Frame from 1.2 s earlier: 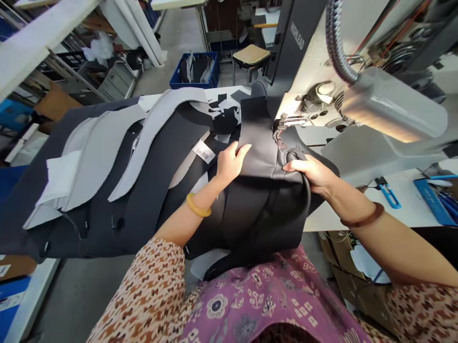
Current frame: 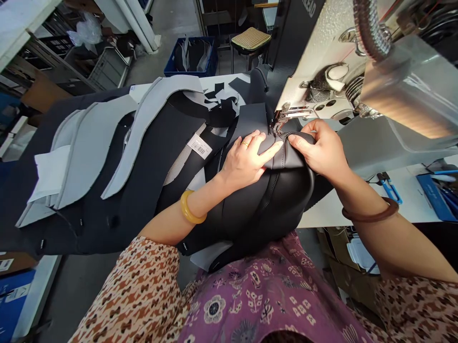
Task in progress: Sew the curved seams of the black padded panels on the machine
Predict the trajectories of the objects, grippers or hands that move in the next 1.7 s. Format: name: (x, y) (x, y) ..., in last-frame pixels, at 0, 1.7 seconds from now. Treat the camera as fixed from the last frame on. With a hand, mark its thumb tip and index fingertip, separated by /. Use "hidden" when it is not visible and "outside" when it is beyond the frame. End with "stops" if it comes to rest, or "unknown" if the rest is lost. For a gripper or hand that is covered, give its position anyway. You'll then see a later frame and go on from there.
black padded panel with grey backing: (266, 189) (262, 179)
left hand: (262, 164)/(279, 143) (240, 179)/(235, 168)
right hand: (290, 139)/(302, 138) (291, 185)/(297, 170)

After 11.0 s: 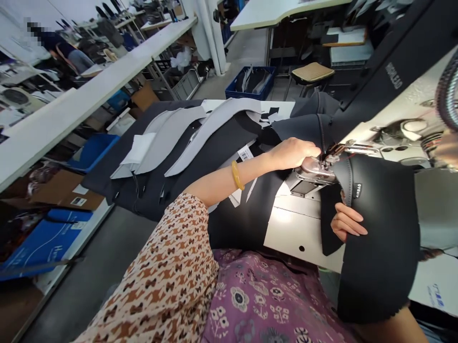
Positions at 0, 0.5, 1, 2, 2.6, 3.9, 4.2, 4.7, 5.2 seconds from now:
black padded panel with grey backing: (361, 191) (362, 191) (307, 125) stops
black padded panel with grey backing: (208, 152) (208, 152) (208, 158) (270, 241) (276, 214) (301, 229) (307, 227) (304, 218) (303, 217)
left hand: (306, 153)/(306, 163) (291, 152)/(306, 153) (198, 125)/(199, 126) (261, 219)/(273, 214) (287, 195)/(266, 192) (306, 204)/(316, 179) (309, 184)/(327, 175) (310, 175)/(329, 171) (309, 174)/(329, 170)

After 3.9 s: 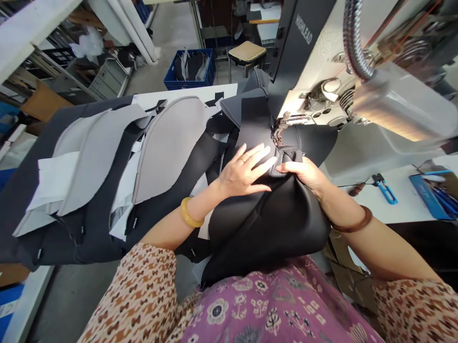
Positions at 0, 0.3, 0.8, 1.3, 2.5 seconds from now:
black padded panel with grey backing: (272, 210) (276, 205) (273, 197) (272, 196) (266, 192)
left hand: (269, 186)/(271, 160) (267, 166)/(279, 153) (265, 157)/(280, 149) (264, 157)/(279, 148) (242, 185)/(239, 181)
right hand: (278, 169)/(275, 164) (285, 153)/(297, 164) (288, 139)/(308, 153) (286, 137)/(301, 154) (288, 203)/(298, 193)

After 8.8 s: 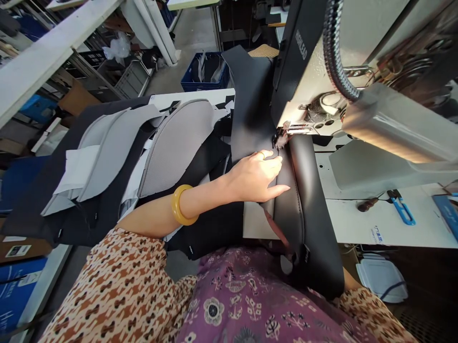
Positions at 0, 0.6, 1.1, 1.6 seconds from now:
black padded panel with grey backing: (290, 171) (290, 173) (296, 167) (298, 163)
left hand: (287, 188)/(276, 171) (279, 181)/(274, 174) (259, 163)/(273, 166) (259, 147)/(267, 154)

